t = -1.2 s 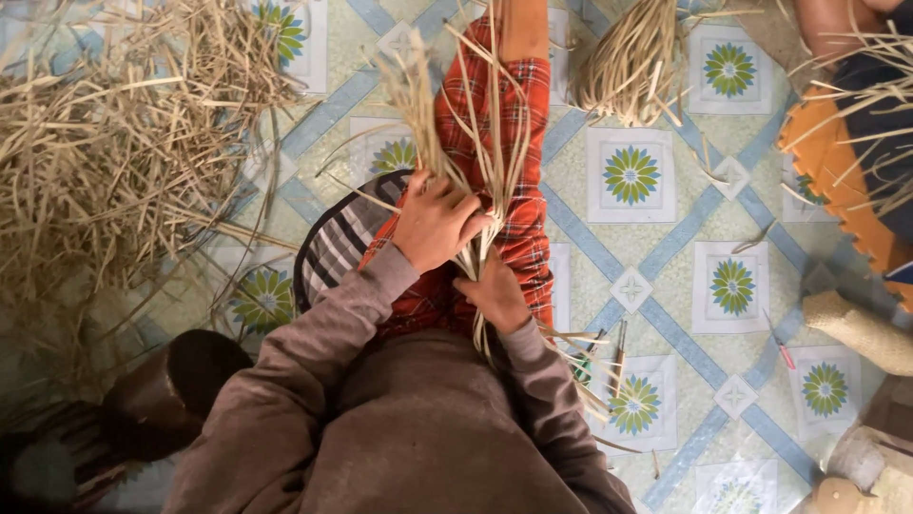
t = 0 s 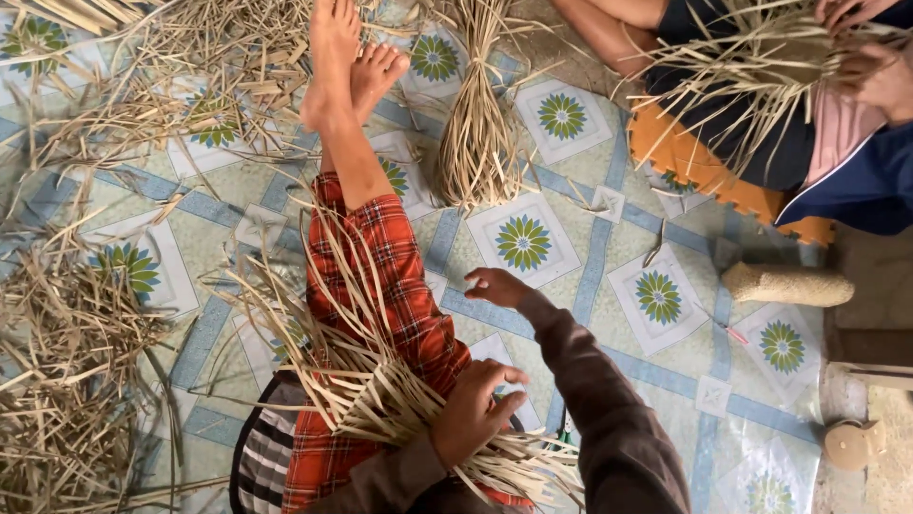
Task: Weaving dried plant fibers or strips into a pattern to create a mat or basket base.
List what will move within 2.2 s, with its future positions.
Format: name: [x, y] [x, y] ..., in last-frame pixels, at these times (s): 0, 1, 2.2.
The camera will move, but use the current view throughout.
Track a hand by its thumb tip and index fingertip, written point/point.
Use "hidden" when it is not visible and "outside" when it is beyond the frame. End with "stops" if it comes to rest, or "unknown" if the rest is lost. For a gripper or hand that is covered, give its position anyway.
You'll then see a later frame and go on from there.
single dried plant strip: hidden [500, 169] [490, 288]
left hand: [521, 396]/[521, 383] [503, 368]/[509, 357] [497, 354]/[499, 359]
right hand: [468, 295]/[466, 278] [496, 201]/[497, 195] [500, 356]/[505, 345]

